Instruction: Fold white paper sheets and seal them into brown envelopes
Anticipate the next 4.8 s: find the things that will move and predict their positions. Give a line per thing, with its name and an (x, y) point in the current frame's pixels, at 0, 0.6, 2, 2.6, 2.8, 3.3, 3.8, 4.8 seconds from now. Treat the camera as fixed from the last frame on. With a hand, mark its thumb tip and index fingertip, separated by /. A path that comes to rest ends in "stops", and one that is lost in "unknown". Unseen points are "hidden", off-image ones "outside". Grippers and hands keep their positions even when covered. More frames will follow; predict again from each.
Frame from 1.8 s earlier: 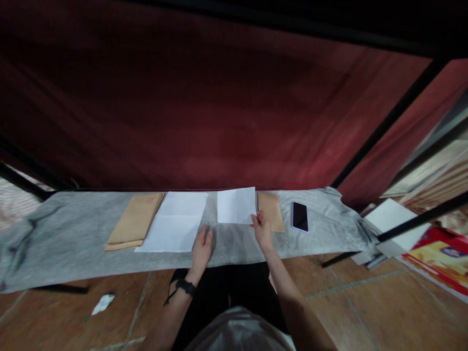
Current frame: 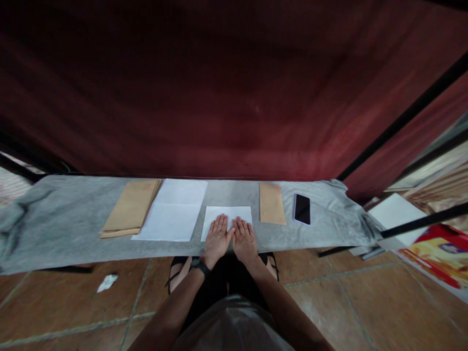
left hand: (231, 231)/(227, 219) (217, 232)/(213, 219) (224, 221)/(218, 210) (224, 222)/(218, 210) (226, 226)/(224, 213) (223, 240)/(223, 226) (218, 245)/(213, 229) (216, 247)/(210, 232)
right hand: (233, 234)/(233, 222) (248, 235)/(251, 222) (235, 220)/(241, 209) (227, 242)/(228, 228) (228, 242)/(228, 228) (235, 241)/(236, 227) (247, 240)/(251, 226) (244, 246)/(247, 231)

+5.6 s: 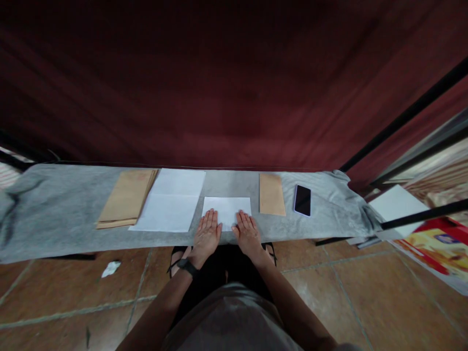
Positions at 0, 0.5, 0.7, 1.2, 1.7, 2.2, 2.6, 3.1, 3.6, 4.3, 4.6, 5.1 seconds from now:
folded white paper sheet: (227, 214) (226, 213) (226, 212) (227, 213) (228, 213) (226, 213) (223, 200) (224, 225) (222, 220) (222, 223) (221, 220) (222, 214)
left hand: (220, 226)/(216, 213) (227, 219)/(225, 206) (228, 216)/(228, 205) (219, 210)/(215, 199) (217, 209)/(210, 199) (217, 218)/(210, 206) (205, 217)/(201, 205) (219, 228)/(223, 220) (227, 209)/(229, 203) (220, 215)/(224, 208) (198, 241)/(209, 231) (207, 227)/(208, 230)
right hand: (234, 228)/(237, 214) (232, 216)/(234, 205) (228, 213)/(228, 204) (237, 208)/(240, 198) (246, 217)/(251, 207) (247, 213)/(245, 214) (241, 214)/(233, 209) (237, 247)/(224, 239) (233, 237)/(222, 231) (240, 243)/(230, 236) (238, 238)/(232, 235) (239, 225)/(237, 226)

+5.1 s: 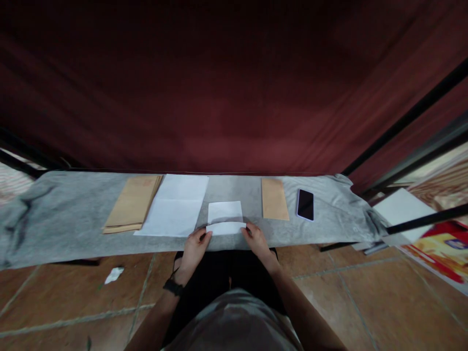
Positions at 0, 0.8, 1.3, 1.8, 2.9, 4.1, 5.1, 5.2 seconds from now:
left hand: (211, 232)/(211, 234) (211, 222)/(209, 223) (212, 216)/(208, 217) (211, 212)/(208, 214) (210, 213)/(207, 211) (221, 227)/(214, 214) (227, 215)/(222, 204) (225, 215)/(219, 204)
right hand: (243, 229)/(240, 231) (241, 220)/(243, 214) (240, 214)/(242, 209) (240, 210)/(242, 206) (225, 233)/(225, 220) (235, 221)/(236, 210) stops

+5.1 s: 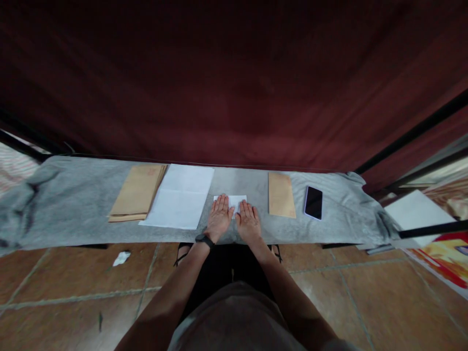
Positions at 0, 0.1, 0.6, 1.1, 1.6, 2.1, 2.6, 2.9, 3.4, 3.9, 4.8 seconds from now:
left hand: (232, 209)/(227, 198) (230, 209)/(224, 197) (227, 210)/(221, 198) (227, 210)/(223, 198) (239, 213)/(236, 202) (231, 211)/(226, 199) (227, 211)/(220, 199) (227, 211)/(221, 199) (229, 212)/(221, 199) (233, 215)/(230, 203) (226, 216)/(221, 202)
right hand: (237, 216)/(240, 203) (237, 216)/(241, 203) (235, 210)/(238, 198) (235, 209)/(238, 198) (240, 209)/(241, 197) (238, 208)/(241, 197) (239, 208)/(240, 197) (231, 232)/(228, 218) (238, 217)/(236, 205) (240, 212)/(240, 200) (240, 220)/(237, 208)

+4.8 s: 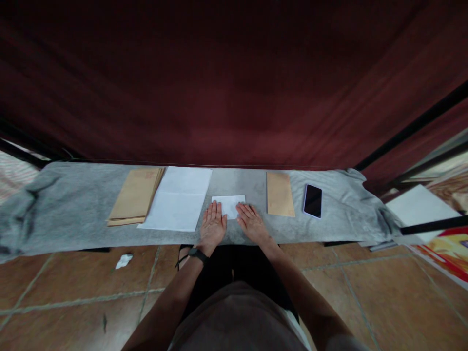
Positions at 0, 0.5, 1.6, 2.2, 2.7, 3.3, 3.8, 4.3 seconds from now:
left hand: (224, 216)/(219, 203) (239, 221)/(239, 208) (237, 208)/(233, 196) (225, 222)/(219, 208) (224, 225)/(219, 211) (219, 212)/(217, 205) (217, 206)/(218, 200) (221, 215)/(214, 198)
right hand: (238, 220)/(236, 209) (243, 228)/(241, 218) (243, 228)/(240, 217) (244, 228)/(240, 217) (234, 225)/(236, 212) (235, 222)/(240, 209) (238, 210)/(233, 211) (236, 219)/(232, 228)

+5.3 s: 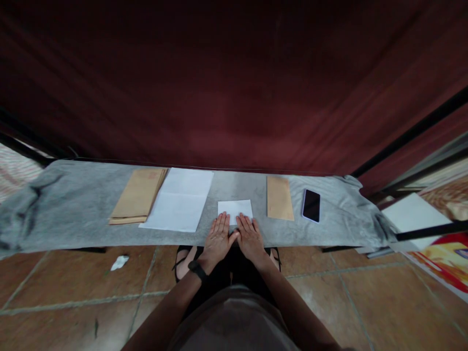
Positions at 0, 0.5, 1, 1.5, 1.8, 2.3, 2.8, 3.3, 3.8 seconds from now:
left hand: (237, 233)/(229, 217) (231, 233)/(223, 217) (228, 231)/(224, 217) (239, 218)/(232, 206) (233, 216)/(225, 204) (238, 214)/(235, 204) (236, 215)/(233, 203) (230, 217)/(230, 205) (233, 219)/(231, 206)
right hand: (237, 233)/(236, 218) (246, 225)/(247, 214) (232, 220)/(232, 209) (237, 219)/(235, 207) (241, 216)/(243, 204) (244, 214)/(247, 203) (245, 215)/(247, 204) (233, 215)/(232, 205) (241, 214)/(242, 203)

